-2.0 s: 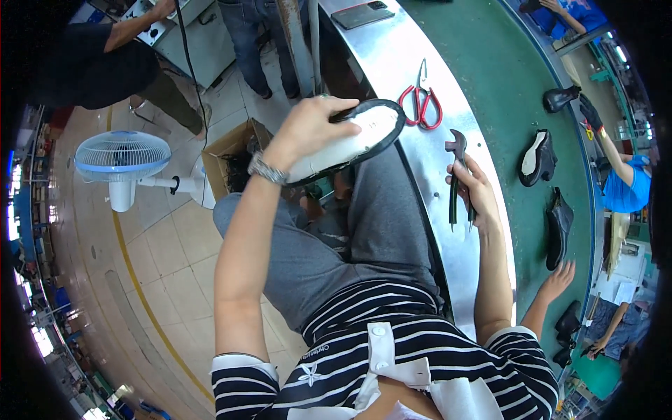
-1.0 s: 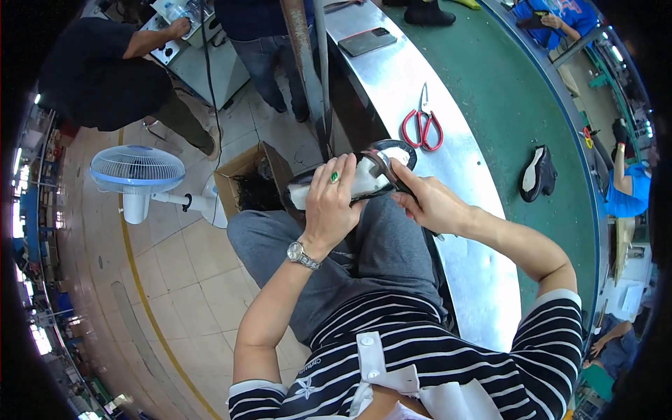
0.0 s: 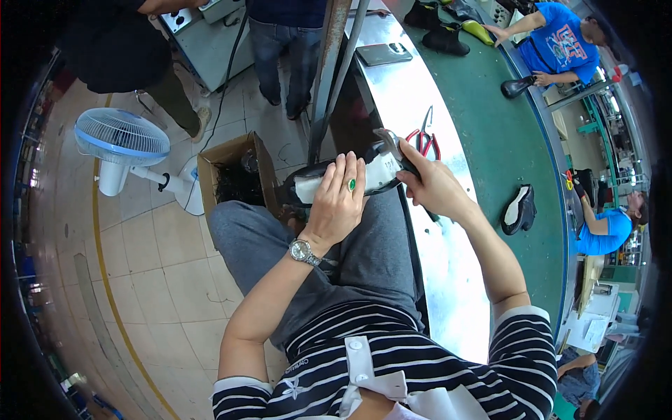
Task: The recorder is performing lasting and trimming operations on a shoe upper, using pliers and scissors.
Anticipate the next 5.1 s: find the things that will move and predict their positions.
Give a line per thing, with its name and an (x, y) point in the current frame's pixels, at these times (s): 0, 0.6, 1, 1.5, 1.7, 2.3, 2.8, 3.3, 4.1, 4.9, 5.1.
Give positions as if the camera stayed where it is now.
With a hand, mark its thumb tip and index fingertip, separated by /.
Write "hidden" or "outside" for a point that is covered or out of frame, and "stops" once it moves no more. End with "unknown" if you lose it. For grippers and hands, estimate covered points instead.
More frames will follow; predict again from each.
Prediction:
black shoe with white insole: (352, 176) (342, 177) (341, 175) (344, 173) (342, 172) (338, 177) (298, 236) (309, 236) (319, 233) stops
lasting pliers with dark green handles: (403, 162) (384, 158) (374, 153) (352, 157) (345, 164) (341, 165) (357, 228) (310, 248) (330, 240) (301, 205) (293, 219)
left hand: (361, 195)/(360, 159) (358, 188)/(358, 166) (360, 188)/(361, 171) (332, 193)/(325, 161) (334, 194)/(323, 159) (324, 206)/(297, 150) (294, 246)/(276, 225) (293, 254)/(290, 250) (298, 218)/(299, 195) (310, 230)/(300, 202) (309, 239)/(302, 203)
right hand: (400, 173)/(401, 136) (391, 180)/(382, 136) (382, 181)/(374, 137) (367, 181)/(354, 137) (360, 184)/(348, 140) (355, 185)/(343, 145) (369, 251)/(353, 214) (344, 259)/(310, 234) (362, 248)/(314, 230) (324, 217)/(281, 196) (322, 227)/(279, 206)

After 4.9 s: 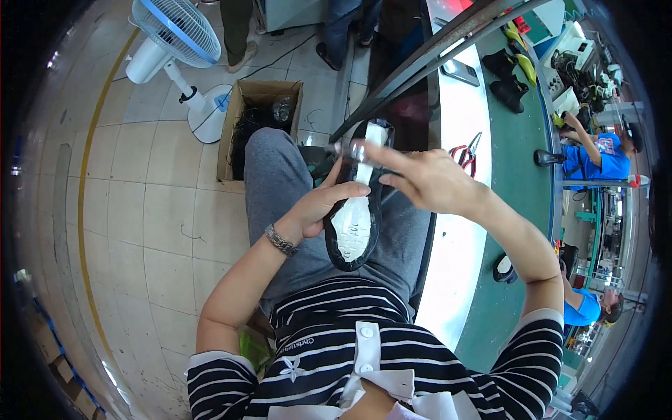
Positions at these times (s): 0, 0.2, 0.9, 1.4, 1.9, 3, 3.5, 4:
black shoe with white insole: (359, 195) (357, 196) (359, 196) (360, 194) (359, 189) (353, 187) (343, 193) (338, 199)
lasting pliers with dark green handles: (373, 159) (363, 168) (380, 228) (383, 230) (359, 212) (351, 250) (398, 210) (443, 249)
left hand: (361, 188)/(347, 161) (359, 195)/(350, 163) (324, 191)/(353, 181) (347, 203)/(347, 175) (356, 221)/(352, 194) (363, 270)/(342, 203) (355, 218)/(344, 174) (377, 227)/(358, 163)
right hand: (387, 179)/(359, 142) (386, 187)/(357, 149) (413, 236)/(368, 215) (412, 225)/(367, 223) (390, 217)/(347, 187) (373, 260)/(337, 244) (405, 236)/(398, 195) (433, 261)/(452, 241)

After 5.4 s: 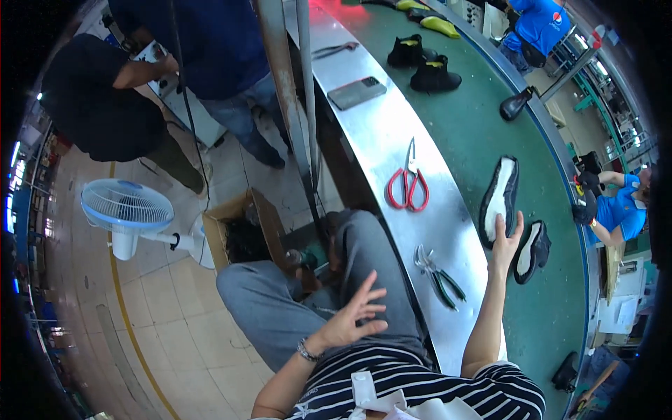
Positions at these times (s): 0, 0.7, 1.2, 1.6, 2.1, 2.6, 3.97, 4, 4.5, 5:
lasting pliers with dark green handles: (438, 275) (438, 275) (438, 275) (438, 275) (438, 275) (439, 269) (329, 269) (330, 269) (317, 231) (306, 242)
black shoe with white insole: (435, 77) (436, 78) (458, 99) (463, 253) (355, 279) (279, 298) (300, 294) (302, 294) (307, 295) (311, 296)
left hand: (384, 328)/(372, 274) (392, 299)/(396, 286) (391, 291)/(394, 277) (423, 308)/(415, 239) (369, 324)/(332, 264) (294, 331)/(283, 310) (282, 246)/(285, 231) (280, 245)/(285, 230) (287, 247)/(286, 234) (285, 250)/(283, 229)
right hand: (500, 219)/(517, 211) (426, 73)/(436, 59) (474, 83)/(476, 86) (485, 186)/(480, 185) (387, 224)/(377, 202) (440, 286)/(449, 264) (331, 284)/(318, 250) (333, 283)/(319, 250) (329, 256)/(300, 217) (331, 253)/(291, 226)

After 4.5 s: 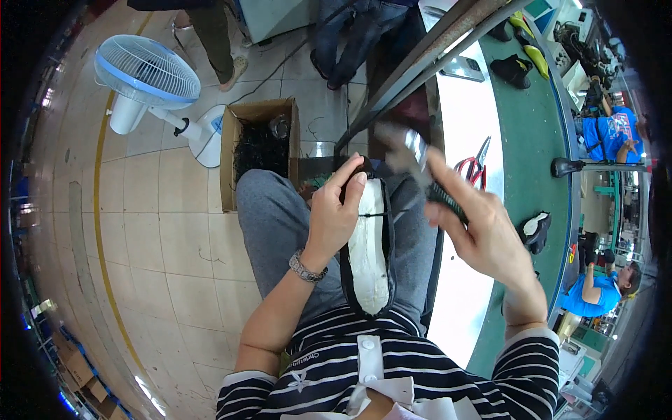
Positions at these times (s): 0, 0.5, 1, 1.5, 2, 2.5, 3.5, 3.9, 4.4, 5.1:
lasting pliers with dark green handles: (428, 181) (388, 182) (452, 189) (462, 242) (465, 244) (468, 245) (468, 245) (469, 238) (481, 242) (468, 217)
black shoe with white insole: (368, 239) (368, 241) (366, 242) (362, 242) (362, 242) (365, 240) (383, 246) (383, 246) (413, 178) (412, 192)
red-handled scissors: (474, 168) (474, 168) (474, 168) (474, 168) (465, 228) (403, 283) (478, 173) (478, 167) stops
left hand: (363, 178)/(360, 163) (358, 180)/(358, 156) (362, 174)/(367, 157) (366, 170)/(367, 159) (348, 239)/(331, 230) (344, 239)/(337, 236) (287, 212)/(282, 200) (342, 214)/(334, 178) (434, 165)/(430, 143) (406, 216)/(424, 158)
right hand: (432, 212)/(426, 159) (410, 205)/(389, 160) (439, 219)/(451, 180) (466, 211)/(481, 200) (468, 241)/(452, 232) (407, 280)/(387, 306) (471, 184)/(480, 179) (462, 227)/(481, 215) (480, 235)/(476, 220) (449, 220)/(445, 183)

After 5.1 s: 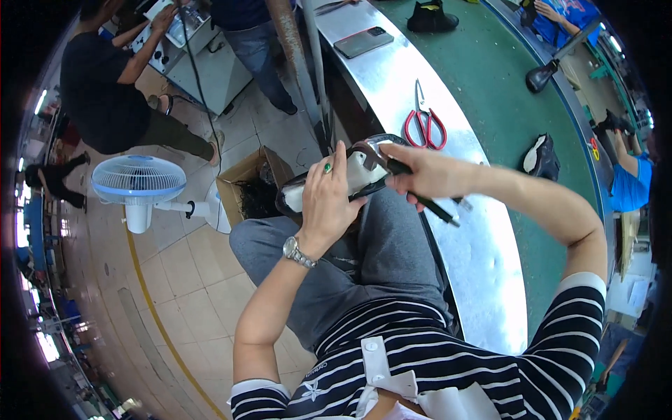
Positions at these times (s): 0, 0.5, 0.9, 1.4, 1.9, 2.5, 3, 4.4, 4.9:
lasting pliers with dark green handles: (399, 172) (395, 179) (380, 153) (389, 140) (377, 128) (355, 141) (340, 155) (334, 141) (334, 242)
black shoe with white insole: (344, 178) (352, 179) (347, 175) (348, 172) (343, 173) (337, 172) (340, 168) (329, 188) (292, 247)
left hand: (362, 201)/(341, 143) (358, 206)/(353, 162) (362, 196)/(353, 160) (363, 189)/(352, 156) (365, 187)/(349, 154) (364, 181)/(350, 155) (344, 189)/(330, 158) (325, 211)/(298, 164) (277, 238)/(278, 239)
right hand: (393, 184)/(378, 153) (404, 201)/(392, 162) (394, 167)/(378, 132) (398, 156)/(390, 119) (388, 157)/(374, 117) (381, 165)/(362, 121) (374, 172)/(350, 128) (368, 155)/(348, 117) (360, 246)/(341, 206)

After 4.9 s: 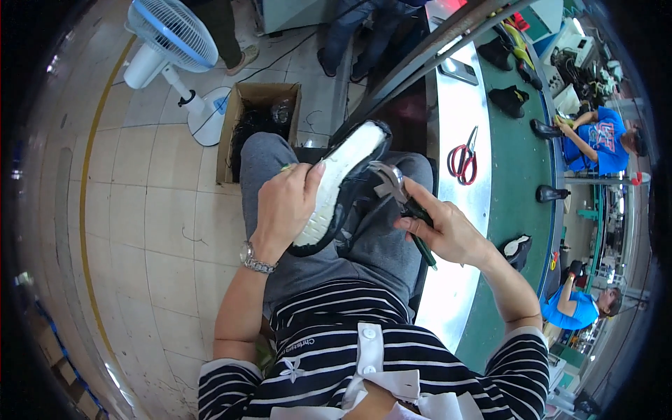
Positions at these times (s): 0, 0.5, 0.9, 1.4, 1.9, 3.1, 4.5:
lasting pliers with dark green handles: (407, 206) (373, 207) (385, 216) (392, 140) (372, 149) (378, 224) (362, 195)
black shoe with white insole: (336, 189) (364, 198) stops
left hand: (324, 172)/(312, 173) (350, 210)/(334, 189) (344, 168)/(352, 160) (366, 175)/(356, 154) (364, 174)/(352, 149) (328, 190)/(344, 174) (358, 215)/(344, 176)
right hand: (406, 222)/(403, 179) (401, 229)/(368, 187) (400, 237)/(374, 197) (394, 167)/(368, 119) (392, 172)/(367, 129) (422, 226)/(361, 216) (381, 212)/(356, 167)

